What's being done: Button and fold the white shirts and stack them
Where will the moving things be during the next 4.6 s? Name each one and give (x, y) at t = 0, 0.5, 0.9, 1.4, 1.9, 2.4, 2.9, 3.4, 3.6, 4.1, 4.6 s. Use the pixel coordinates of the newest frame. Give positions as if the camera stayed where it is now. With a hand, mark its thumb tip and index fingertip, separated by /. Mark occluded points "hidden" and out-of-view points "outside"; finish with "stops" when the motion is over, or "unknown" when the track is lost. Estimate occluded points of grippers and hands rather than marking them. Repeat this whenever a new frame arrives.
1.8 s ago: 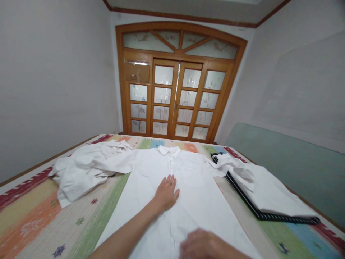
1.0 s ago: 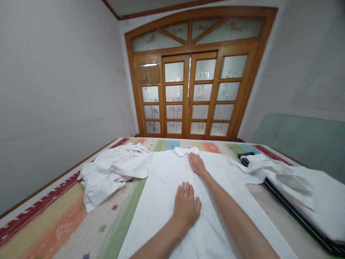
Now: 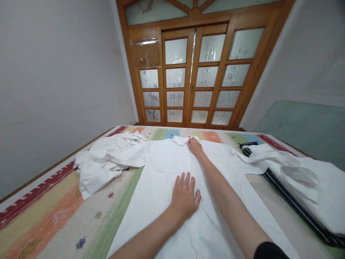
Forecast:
white short-sleeved collared shirt: (189, 187) (190, 191) (189, 196) stops
left hand: (199, 191)/(194, 178) (201, 204)/(195, 184) (201, 204)/(195, 183) (165, 225)/(163, 197) (177, 251)/(179, 214) (150, 206)/(145, 187) (149, 206)/(143, 187) (145, 210)/(140, 191) (144, 211)/(140, 191) (170, 188)/(164, 174) (167, 155)/(161, 150)
right hand: (188, 143)/(188, 143) (190, 145)/(190, 140) (210, 156)/(207, 152) (218, 161)/(220, 155) (217, 163)/(218, 156) (222, 163)/(223, 157) (223, 168)/(225, 161) (227, 167)/(233, 162) (232, 163)/(237, 159) (197, 160)/(196, 156) (189, 164)/(189, 156)

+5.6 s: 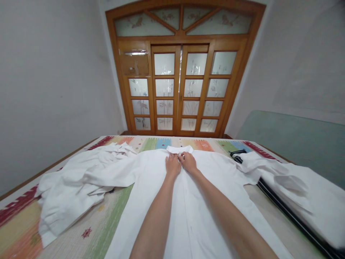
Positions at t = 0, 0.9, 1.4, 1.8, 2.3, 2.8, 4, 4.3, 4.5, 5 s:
left hand: (177, 160)/(178, 155) (179, 155)/(180, 155) stops

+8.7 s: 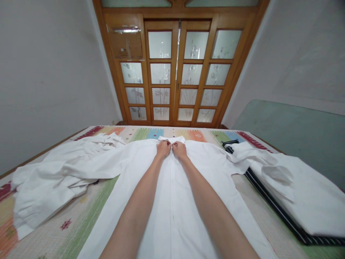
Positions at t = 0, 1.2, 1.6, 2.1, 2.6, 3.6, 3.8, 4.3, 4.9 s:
white short-sleeved collared shirt: (172, 191) (172, 191) (172, 191) (172, 191) (172, 194) (173, 201) (174, 199) stops
left hand: (169, 144)/(170, 145) (170, 145)/(171, 145) (170, 145)/(170, 145) (171, 149)/(172, 150) (171, 149)/(170, 149) (168, 169)/(168, 161) stops

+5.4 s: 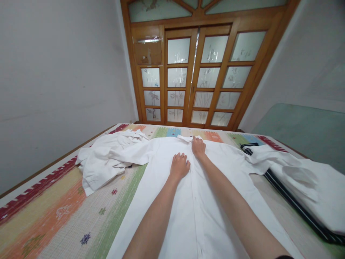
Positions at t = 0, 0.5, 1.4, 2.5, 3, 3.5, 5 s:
left hand: (188, 161)/(187, 158) (188, 161)/(187, 158) (187, 161)/(186, 156) (182, 138)/(176, 137) (187, 142)/(180, 134) (185, 144)/(184, 138) (185, 156)/(191, 155)
right hand: (195, 142)/(194, 139) (190, 143)/(194, 146) (190, 153)/(189, 148) (193, 150)/(192, 151) (193, 150)/(192, 151) (194, 150)/(195, 147) (192, 155)/(192, 154)

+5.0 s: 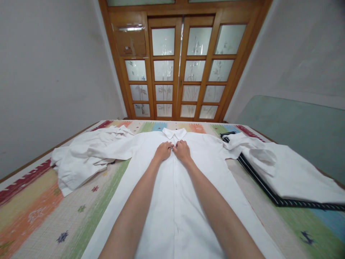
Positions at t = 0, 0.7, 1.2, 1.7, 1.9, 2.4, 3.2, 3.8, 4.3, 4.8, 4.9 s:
right hand: (175, 147)/(176, 147) (178, 146)/(176, 148) (177, 145)/(175, 147) (177, 145)/(175, 147) (176, 145)/(175, 146) (178, 144)/(175, 147) (179, 138)/(174, 148) (178, 145)/(175, 147) (177, 146)/(176, 147) (179, 145)/(177, 146) (181, 144)/(178, 144)

